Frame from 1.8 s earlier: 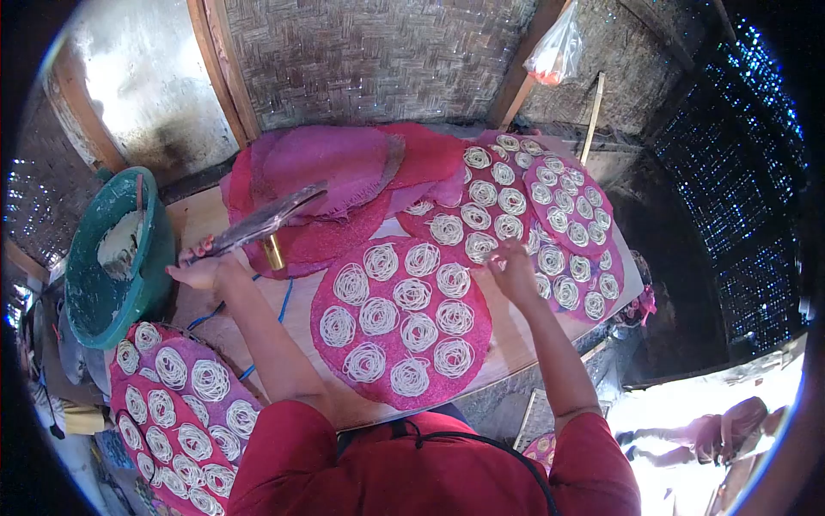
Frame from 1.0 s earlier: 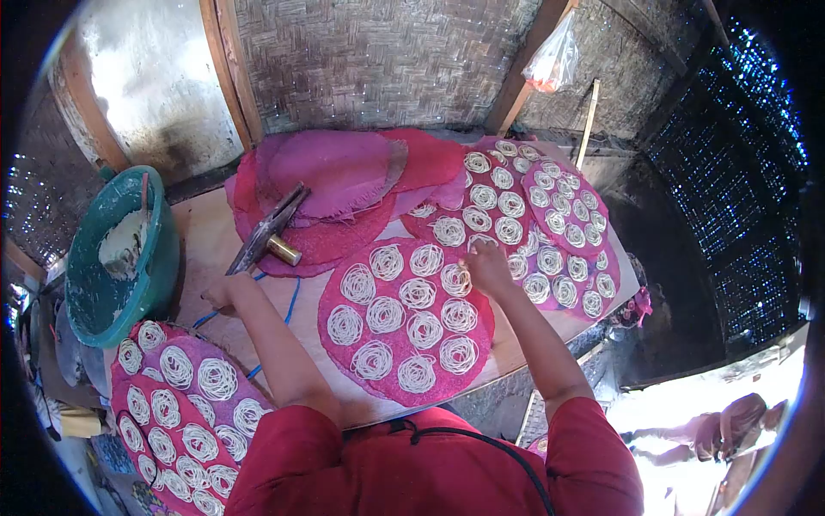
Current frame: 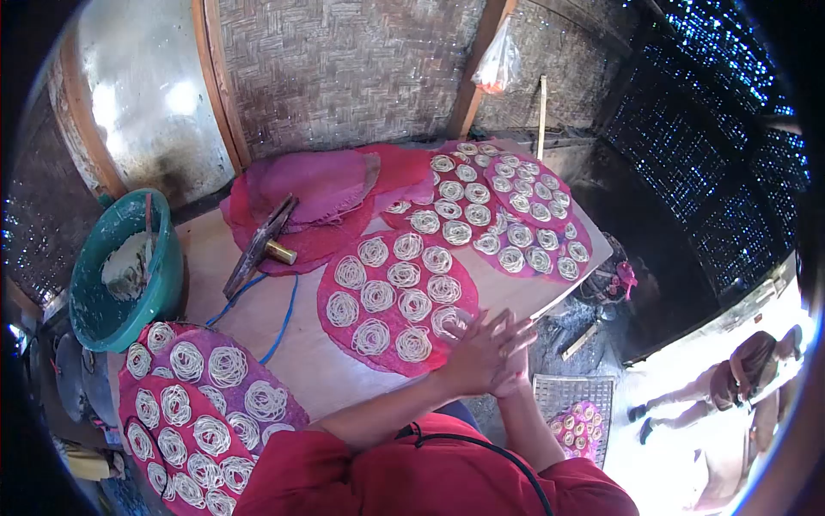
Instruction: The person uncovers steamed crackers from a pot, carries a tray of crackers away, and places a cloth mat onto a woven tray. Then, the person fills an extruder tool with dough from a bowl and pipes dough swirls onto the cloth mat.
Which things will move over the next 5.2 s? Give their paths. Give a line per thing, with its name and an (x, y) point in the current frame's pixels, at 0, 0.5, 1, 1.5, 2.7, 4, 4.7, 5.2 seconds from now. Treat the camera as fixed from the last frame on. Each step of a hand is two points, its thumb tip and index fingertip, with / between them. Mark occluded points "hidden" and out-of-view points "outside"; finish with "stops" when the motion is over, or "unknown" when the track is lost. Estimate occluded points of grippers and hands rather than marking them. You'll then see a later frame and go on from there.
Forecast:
large domed metal lid with yellow handle: (72, 374) (72, 374) (72, 374) (72, 374) (72, 374) hidden (119, 263) (130, 264)
left hand: (516, 353)/(524, 315) (504, 400)/(518, 373) (505, 486)/(511, 471) outside/(355, 509) (70, 394)/(69, 388) unknown
right hand: (516, 318)/(472, 311) (481, 449)/(478, 423) (465, 434)/(430, 443) outside (206, 496)/(221, 463) outside outside outside

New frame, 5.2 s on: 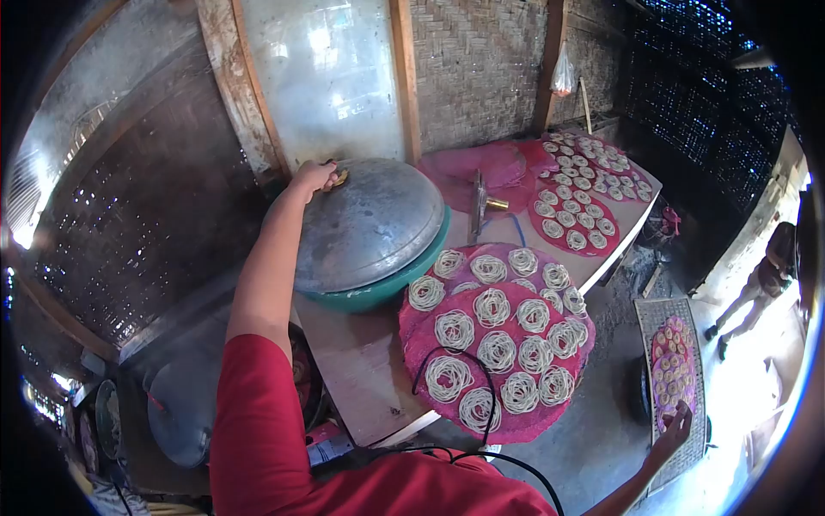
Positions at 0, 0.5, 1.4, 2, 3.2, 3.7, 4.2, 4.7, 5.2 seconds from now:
round woven bamboo lattice tray: (266, 384) (266, 384) (266, 384) (266, 382) (261, 380) (186, 372) (254, 365) (610, 210) (578, 145)
pink mat with eleven yellow steamed crackers: (266, 383) (266, 383) (266, 383) (266, 380) (261, 380) (184, 369) (243, 360) (607, 203) (577, 142)
stacked steamer trays with black cord handles: hidden hidden (273, 395) (272, 393) (269, 386) (208, 383) (320, 383) (620, 262) (582, 163)
left hand: (336, 162)/(332, 169) (193, 237)/(193, 229) (247, 382)/(243, 384) (264, 380)/(261, 379) (223, 359)/(218, 358) (127, 329)/(119, 314) (79, 146)/(80, 118) (573, 25)/(556, 9) (550, 78)/(543, 68)
right hand: (684, 406)/(680, 399) (633, 377)/(630, 365) (502, 384)/(501, 379) (527, 406)/(525, 403) (571, 412)/(567, 410) (587, 360)/(581, 360) (688, 341)/(682, 341) (713, 341)/(709, 342) (696, 341)/(696, 345)

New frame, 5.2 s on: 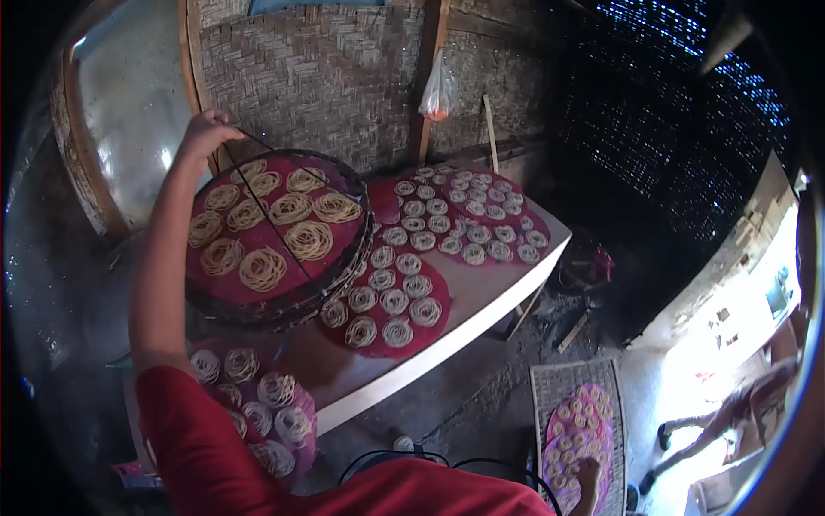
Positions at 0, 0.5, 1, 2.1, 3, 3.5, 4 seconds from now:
round woven bamboo lattice tray: (268, 230) (311, 200) (306, 208) (291, 216) stops
pink mat with eleven yellow steamed crackers: (267, 226) (311, 198) (304, 206) (292, 215) (284, 214) stops
stacked steamer trays with black cord handles: (273, 258) (315, 218) (311, 226) (297, 235) (289, 235) stops
steamer stack with pink mats of raw white swirls and a blue handle: (251, 410) (251, 410) (251, 410) (251, 410) (251, 410) (251, 410) (206, 436)
left hand: (240, 131)/(227, 121) (294, 149)/(282, 142) (284, 164)/(275, 162) (276, 178)/(272, 177) (77, 280)/(72, 263) outside (171, 471)/(164, 469)
right hand: (580, 456)/(580, 458) (566, 405)/(574, 403) (583, 269)/(584, 274) (419, 204)/(416, 203) (281, 350)/(272, 342) (284, 333)/(282, 346) (261, 292)/(255, 300)

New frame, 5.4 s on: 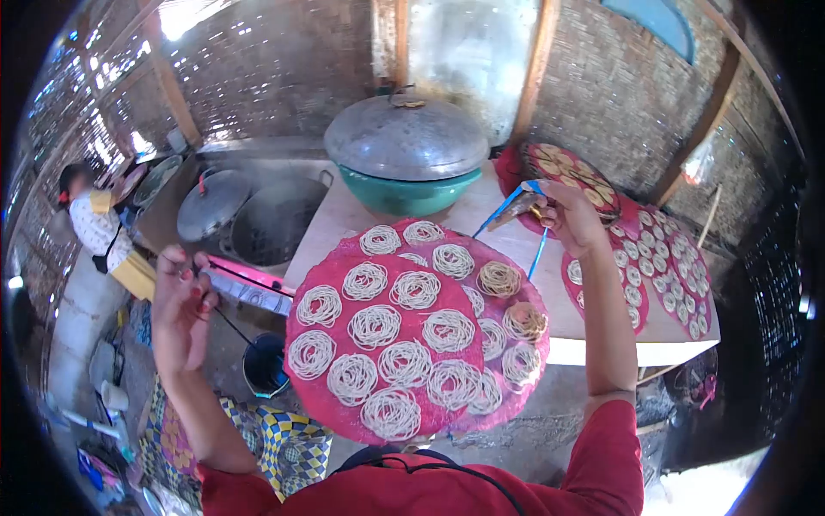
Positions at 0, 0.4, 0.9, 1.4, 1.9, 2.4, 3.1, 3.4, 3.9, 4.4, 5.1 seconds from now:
large domed metal lid with yellow handle: (406, 137) (406, 137) (406, 137) (406, 137) (406, 137) (406, 137) (406, 137) (401, 146) (275, 100) (242, 170) (272, 217)
steamer stack with pink mats of raw white swirls and a blue handle: (415, 329) (277, 344) (213, 208) (233, 184) (241, 193) (244, 198) (218, 158) (218, 158) (218, 158) (218, 158) hidden
left hand: (187, 279)/(179, 252) (86, 205)/(89, 194) (144, 130)/(144, 126) (211, 158)/(209, 152) (227, 171)/(225, 166) (241, 190)/(244, 186) (350, 96)/(357, 83) (408, 83)/(408, 89) (258, 37)/(261, 42) (233, 134)/(234, 139) (262, 187)/(264, 191)
right hand: (545, 180)/(536, 189) (393, 145)/(380, 160) (260, 121)/(260, 132) (280, 151)/(275, 158) (295, 172)/(293, 177) (282, 185)/(285, 188) (270, 231)/(275, 225) (339, 301)/(347, 293) (362, 278)/(372, 276) (387, 283)/(400, 284) (422, 377)/(432, 377)

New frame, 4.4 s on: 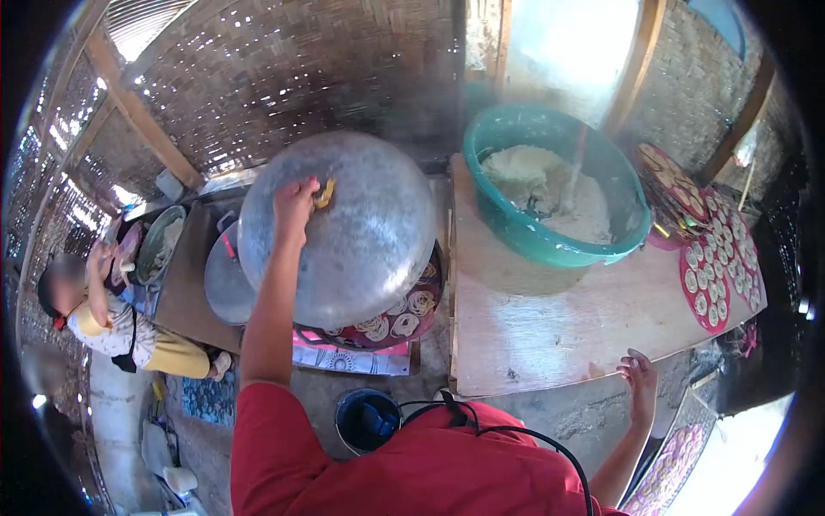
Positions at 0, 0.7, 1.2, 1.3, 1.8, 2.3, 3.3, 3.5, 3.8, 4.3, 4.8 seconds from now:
large domed metal lid with yellow handle: (338, 230) (371, 275) (371, 279) (370, 280) (369, 279) (370, 279) (418, 286) stops
left hand: (315, 176)/(317, 185) (353, 239)/(356, 244) (353, 242)/(355, 246) (353, 242)/(355, 246) (348, 244)/(350, 243) (351, 251)/(350, 243) (680, 241)/(675, 222) (746, 248)/(750, 238) (728, 205)/(729, 198) (660, 168)/(657, 163) (651, 144)/(646, 137)
right hand: (635, 357)/(630, 349) (642, 416)/(640, 411) (639, 426)/(638, 422) (640, 427)/(638, 423) (637, 436)/(635, 432) (639, 430)/(637, 427) (631, 480)/(628, 481) (701, 422)/(698, 424) (748, 298)/(747, 295) (692, 186)/(690, 183) (725, 184)/(723, 184)

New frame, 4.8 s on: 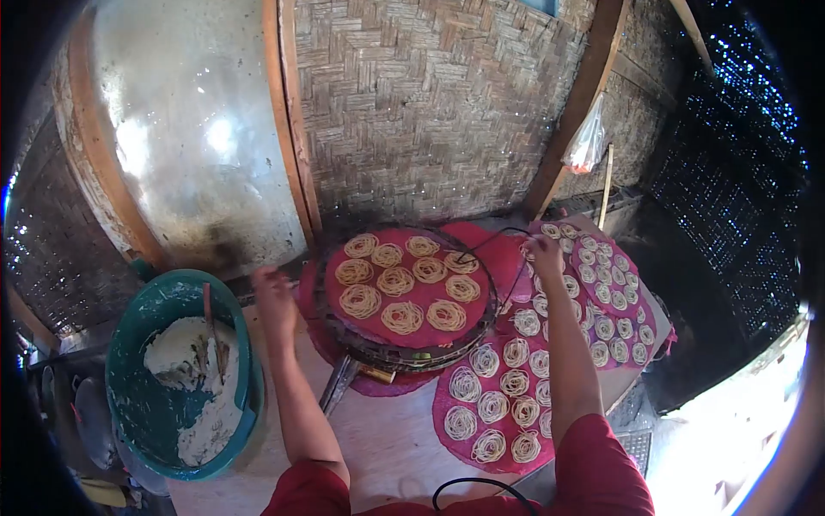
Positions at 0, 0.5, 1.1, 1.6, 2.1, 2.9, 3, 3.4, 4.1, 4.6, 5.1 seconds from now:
round woven bamboo lattice tray: (406, 286) (404, 289) (436, 268) (514, 292) (561, 477) outside outside outside (626, 455) (354, 489) (350, 474)
pink mat with eleven yellow steamed crackers: (406, 284) (405, 285) (439, 262) (519, 289) (558, 478) outside outside outside outside outside hidden
left hand: (290, 277)/(282, 267) (323, 325)/(315, 322) (329, 315)/(318, 296) (414, 283)/(418, 255) (489, 277)/(495, 259) (466, 409)/(474, 390) (459, 410)/(467, 391) (491, 505)/(503, 489) outside outside/(329, 505) (319, 511)/(291, 510)
right hand: (525, 241)/(524, 238) (497, 299)/(494, 307) (546, 300)/(542, 281) (586, 426)/(603, 386) outside outside outside outside outside/(634, 510) (445, 506)/(432, 490) (449, 248)/(448, 231)

